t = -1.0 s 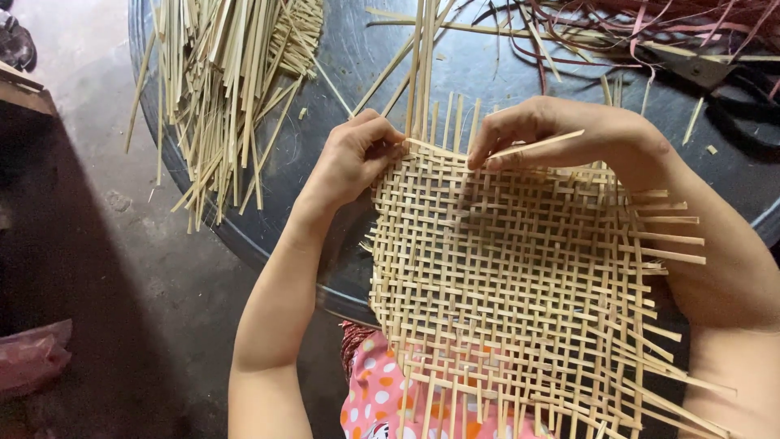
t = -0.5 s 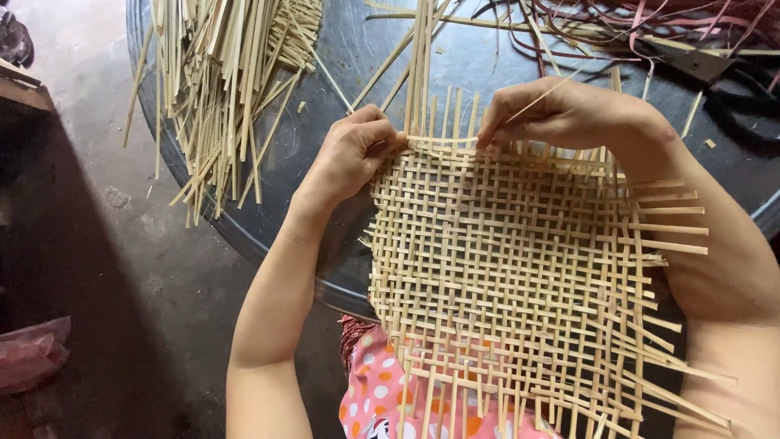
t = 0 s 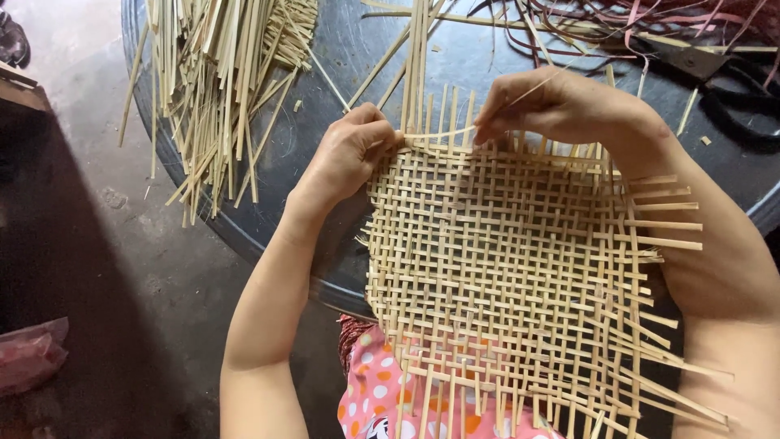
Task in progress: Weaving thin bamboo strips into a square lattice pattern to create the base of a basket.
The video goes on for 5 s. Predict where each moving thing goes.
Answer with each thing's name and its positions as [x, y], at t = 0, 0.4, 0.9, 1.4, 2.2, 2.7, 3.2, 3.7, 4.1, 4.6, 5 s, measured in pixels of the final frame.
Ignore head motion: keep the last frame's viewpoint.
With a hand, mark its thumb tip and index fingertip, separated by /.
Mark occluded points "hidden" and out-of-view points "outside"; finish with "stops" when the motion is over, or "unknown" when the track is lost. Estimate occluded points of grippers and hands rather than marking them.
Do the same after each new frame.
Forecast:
thin bamboo strip: [485, 123] [486, 122] [489, 128] [501, 120] [457, 95] [424, 68] [427, 68] [414, 70] [425, 75] [415, 79] [418, 75]
left hand: [394, 142]/[388, 154] [383, 146]/[395, 145] [395, 150]/[394, 150] [414, 128]/[411, 143] [403, 135]/[403, 132] [401, 131]/[401, 127] [404, 123]/[398, 123] [407, 114]/[401, 119] [406, 126]/[413, 123] [409, 139]/[422, 144] [406, 141]/[417, 141]
right hand: [494, 129]/[479, 133] [490, 133]/[479, 133] [488, 137]/[478, 140] [487, 131]/[479, 134] [544, 95]/[512, 75] [421, 79]/[421, 61] [415, 75]/[416, 83] [424, 117]/[413, 109] [424, 129]/[421, 127] [424, 133]/[411, 131] [443, 130]/[444, 133]

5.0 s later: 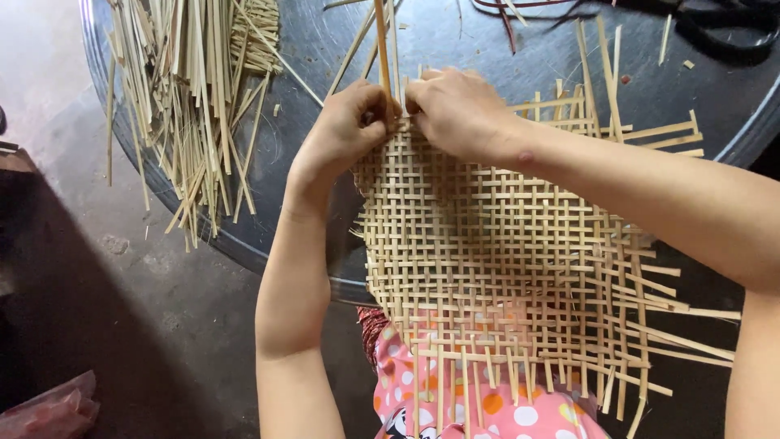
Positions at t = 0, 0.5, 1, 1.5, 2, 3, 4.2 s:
thin bamboo strip: [384, 55] [388, 56] [430, 134] [412, 150] [466, 128] [482, 130] [478, 125]
left hand: [383, 125]/[392, 123] [390, 104]/[386, 101] [406, 132]/[402, 125] [395, 125]/[407, 120] [374, 125]/[410, 114] [394, 119]/[411, 108] [391, 118]/[409, 109]
right hand: [418, 108]/[419, 112] [439, 115]/[415, 122] [417, 86]/[406, 102] [403, 45]/[404, 37] [411, 58]/[393, 40] [406, 68]/[392, 55] [402, 61]/[393, 59]

